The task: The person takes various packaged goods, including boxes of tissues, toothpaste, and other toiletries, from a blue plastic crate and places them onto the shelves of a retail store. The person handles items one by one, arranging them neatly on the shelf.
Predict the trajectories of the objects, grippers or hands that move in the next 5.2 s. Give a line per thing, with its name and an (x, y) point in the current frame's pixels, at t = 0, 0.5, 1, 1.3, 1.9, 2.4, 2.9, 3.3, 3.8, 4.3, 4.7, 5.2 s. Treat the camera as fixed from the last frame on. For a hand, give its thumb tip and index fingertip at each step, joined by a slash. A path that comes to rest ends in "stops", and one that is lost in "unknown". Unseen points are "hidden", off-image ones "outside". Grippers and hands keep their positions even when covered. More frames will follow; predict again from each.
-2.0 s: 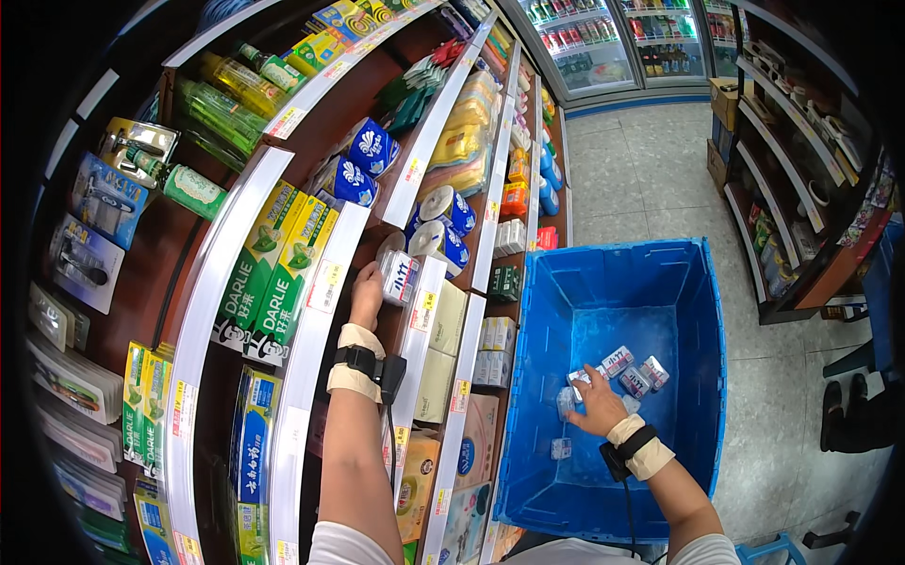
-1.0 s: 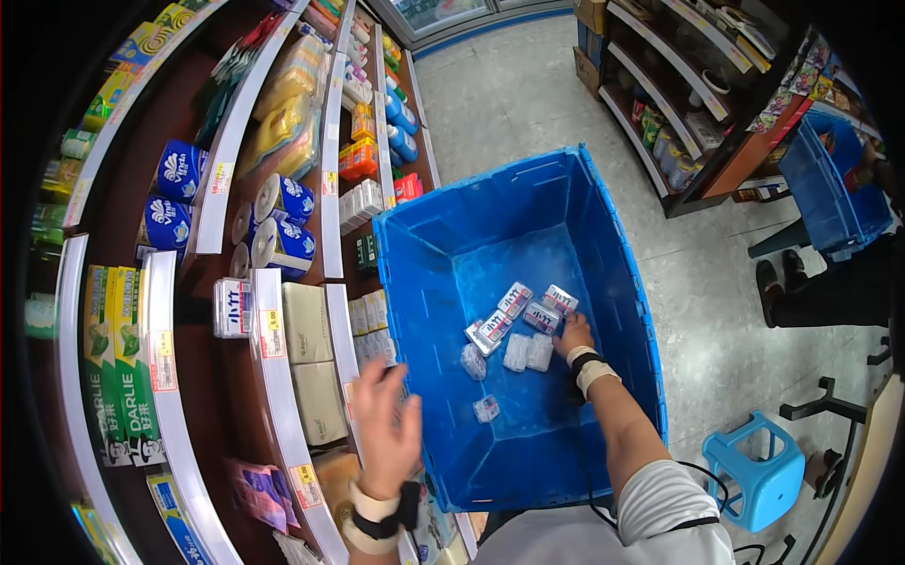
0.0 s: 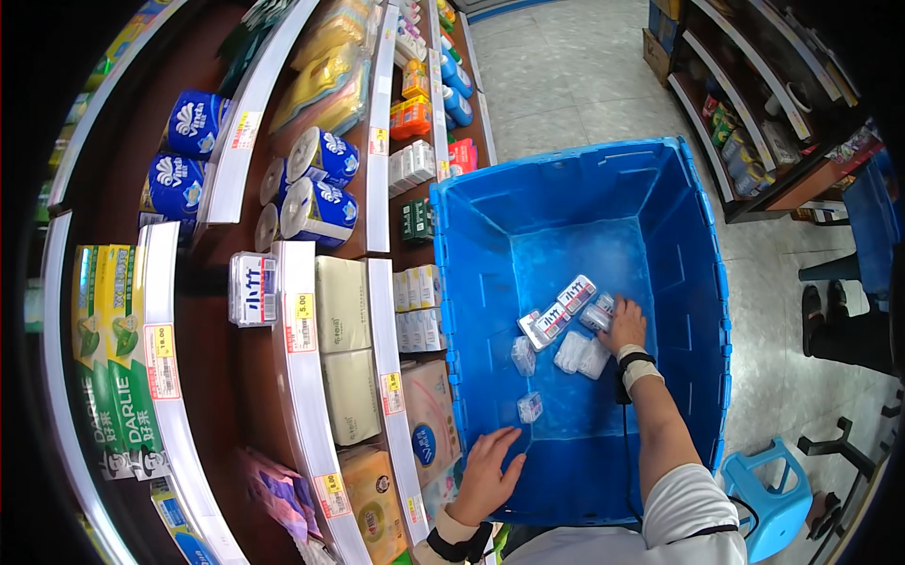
pair of clear floss pick boxes: (598, 312) (609, 315) (449, 474) (398, 536) (350, 527) (255, 446) (234, 328) (234, 292) (234, 294) (244, 285) stops
left hand: (523, 457)/(518, 433) (521, 455)/(511, 424) (469, 451)/(410, 396) (438, 481)/(384, 431) (394, 487)/(343, 436) (294, 425)/(257, 412) (240, 332)/(226, 337) (244, 294)/(230, 292) (247, 297)/(250, 291) (234, 292)/(237, 289) (241, 282)/(232, 285) (241, 286)/(229, 283)
right hand: (605, 335)/(620, 297) (616, 332)/(628, 301) (524, 414)/(465, 374) (471, 461)/(396, 418) (423, 470)/(379, 403) (410, 422)/(393, 362) (417, 373)/(409, 336) (325, 260)/(328, 238) (254, 245)/(269, 229) (250, 250)/(262, 240) (254, 257)/(262, 246) (253, 259)/(262, 246)

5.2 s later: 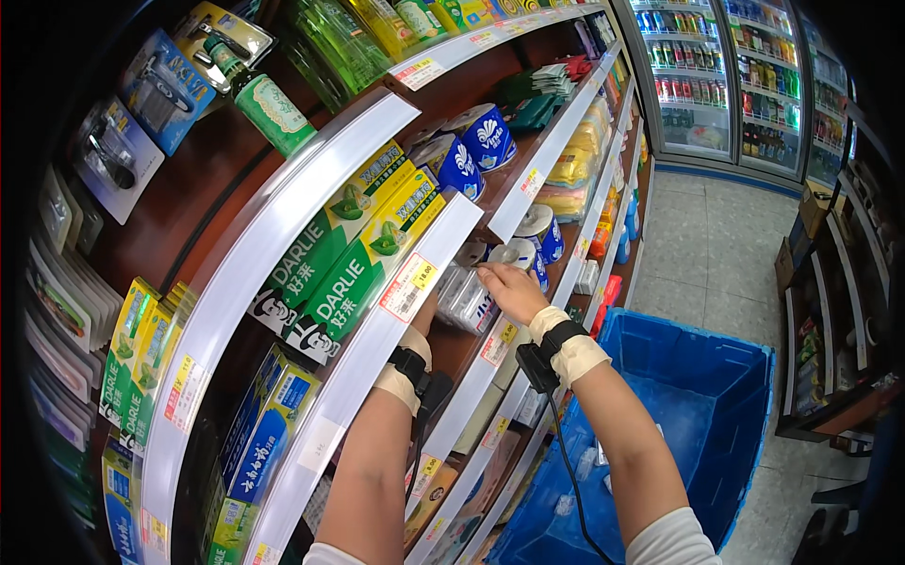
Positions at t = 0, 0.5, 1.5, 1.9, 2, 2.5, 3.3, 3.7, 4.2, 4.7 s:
pair of clear floss pick boxes: (617, 483) (617, 483) (617, 483) (617, 483) (617, 483) (617, 483) (611, 487) (614, 492) (616, 481) (566, 520)
left hand: (425, 280)/(412, 270) (425, 279)/(408, 263) (412, 289)/(409, 276) (414, 280)/(412, 268) (397, 285)/(388, 269) (552, 434)/(555, 393) (545, 538)/(551, 516) (552, 539)/(557, 517) (570, 480)/(584, 471) (545, 502)/(566, 493)
right hand: (479, 275)/(479, 269) (482, 276)/(484, 271) (474, 283)/(476, 278) (497, 276)/(504, 256) (553, 310)/(557, 290) (636, 477)/(655, 474) (607, 485)/(631, 480) (609, 491)/(630, 483) (620, 496)/(632, 448) (585, 541)/(579, 490)

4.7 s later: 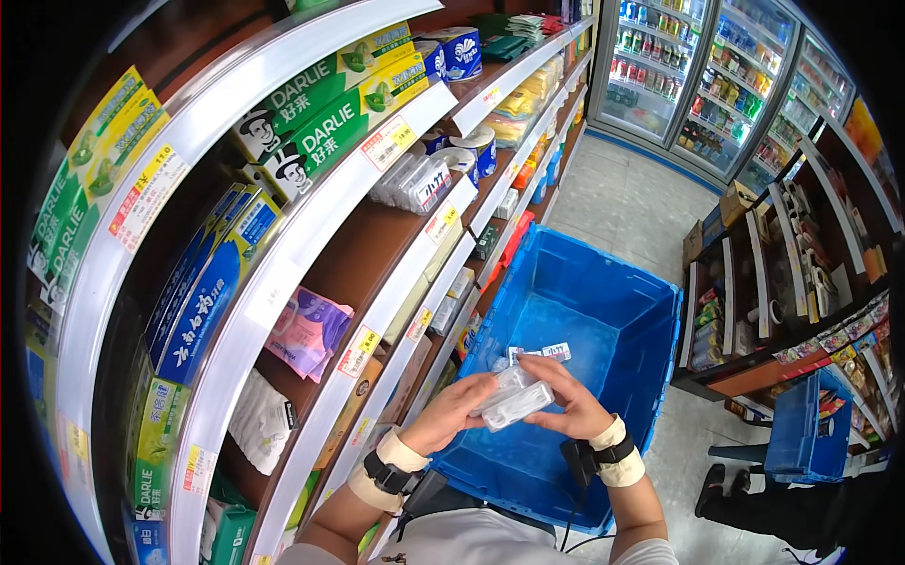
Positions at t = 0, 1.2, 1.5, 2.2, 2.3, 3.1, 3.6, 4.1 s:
pair of clear floss pick boxes: (512, 397) (485, 376) (481, 372) (470, 375) (458, 348) (379, 223) (378, 224) (395, 225)
left hand: (488, 380)/(501, 379) (480, 411)/(465, 344) (478, 410)/(455, 346) (465, 407)/(453, 353) (452, 379)/(432, 325) (383, 240)/(345, 219) (379, 240)/(343, 218) (394, 267)/(348, 223)
right hand: (529, 422)/(522, 366) (514, 416)/(528, 342) (502, 406)/(514, 337) (492, 388)/(498, 335) (496, 372)/(501, 324) (529, 368)/(532, 350) (528, 375)/(531, 361) (553, 391)/(562, 389)

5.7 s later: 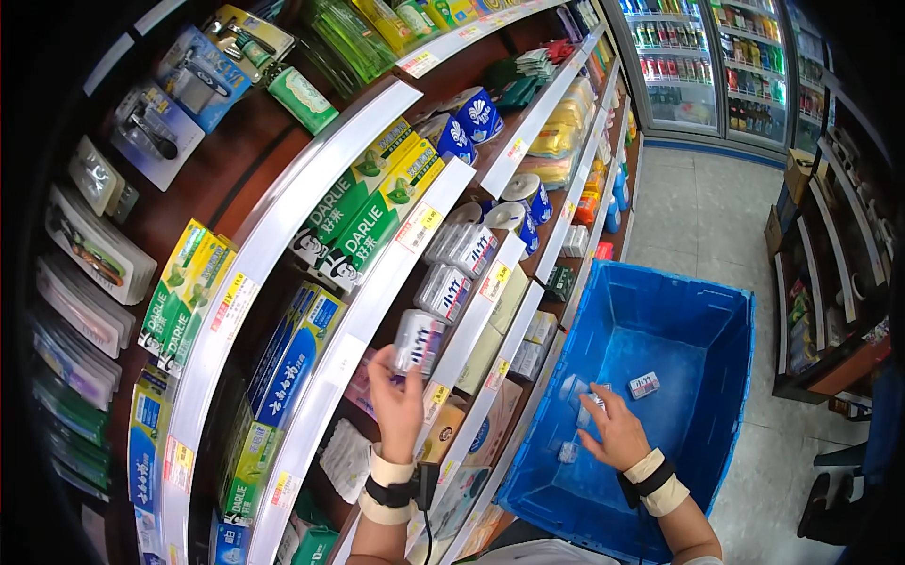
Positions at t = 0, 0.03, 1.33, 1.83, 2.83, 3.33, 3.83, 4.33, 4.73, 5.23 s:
clear floss pick box: (417, 343) (406, 344) (412, 284) (413, 285) (419, 290) stops
clear floss pick box: (643, 384) (643, 384) (643, 384) (643, 384) (634, 397) (639, 382) (492, 403) (385, 336) (397, 308) (407, 286)
left hand: (420, 373)/(399, 353) (405, 371)/(384, 353) (415, 283)/(402, 284) (416, 285)/(407, 282) (489, 418)/(496, 395) (532, 411)/(529, 379) (489, 407)/(484, 384) (379, 349)/(375, 339) (366, 308)/(357, 303) (389, 294)/(385, 286)
right hand: (581, 435)/(583, 397) (580, 437)/(581, 402) (604, 441)/(606, 418) (606, 444)/(607, 421) (636, 403)/(641, 384) (639, 404)/(649, 375) (521, 415)/(510, 370) (553, 424)/(549, 393) (567, 432)/(565, 405) (592, 438)/(592, 413)

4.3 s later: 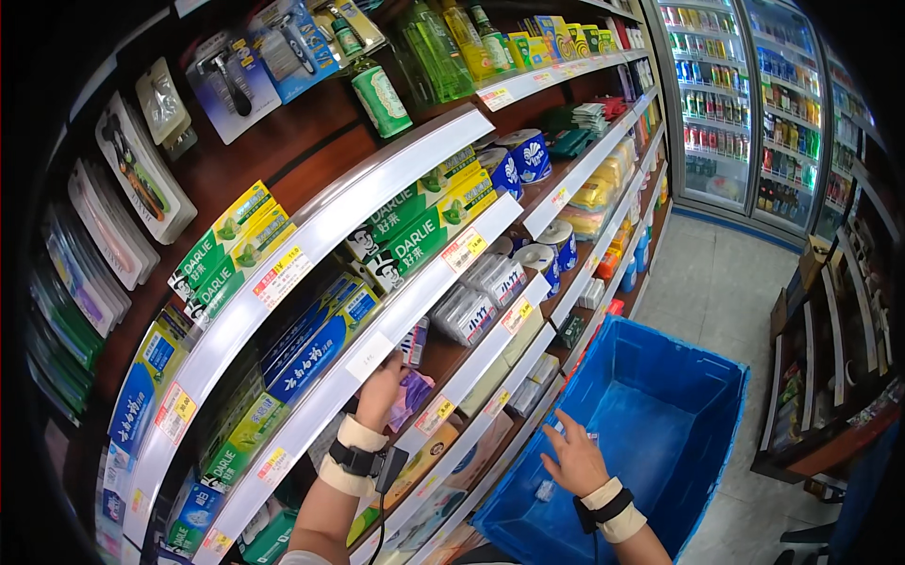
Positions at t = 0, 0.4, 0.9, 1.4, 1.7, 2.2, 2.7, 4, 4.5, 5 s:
clear floss pick box: (413, 340) (425, 318) (435, 299) (442, 296) stops
clear floss pick box: (570, 452) (570, 452) (570, 452) (570, 452) (570, 452) (572, 449) (565, 469) (508, 385) (475, 325) (472, 313)
left hand: (400, 352)/(397, 342) (393, 311)/(384, 304) (413, 303)/(410, 296) (408, 317)/(407, 301) (467, 386)/(456, 349) (497, 482)/(509, 463) (508, 484)/(520, 464) (509, 405)/(497, 374) (477, 348)/(461, 334) (476, 336)/(457, 324)
right hand: (547, 456)/(550, 426) (557, 467)/(560, 441) (578, 478)/(582, 455) (582, 487)/(588, 470) (592, 497)/(603, 485) (573, 455)/(574, 444) (571, 470)/(568, 466) (543, 391)/(545, 367) (508, 333)/(511, 302) (491, 369)/(492, 334)

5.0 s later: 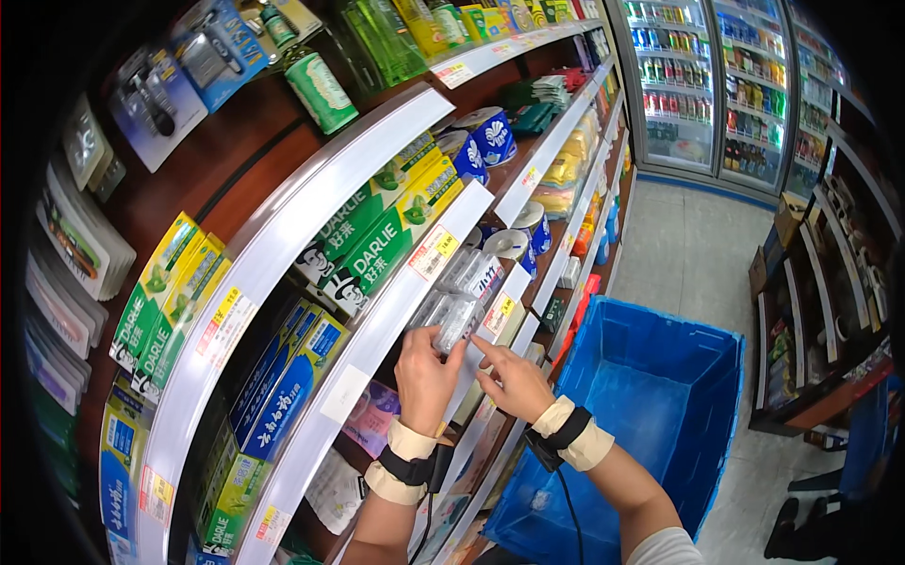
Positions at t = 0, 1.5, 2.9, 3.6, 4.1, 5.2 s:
clear floss pick box: (540, 500) hidden (567, 473) (522, 371) (508, 295) (482, 268)
left hand: (460, 344)/(437, 334) (446, 338)/(426, 329) (519, 480)/(514, 449) (514, 401)/(500, 379) (510, 320)/(491, 306) (490, 284)/(467, 274)
right hand: (481, 376)/(477, 338) (468, 374)/(466, 338) (574, 462)/(577, 462) (544, 403)/(557, 364) (519, 316)/(528, 292) (499, 278)/(501, 268)

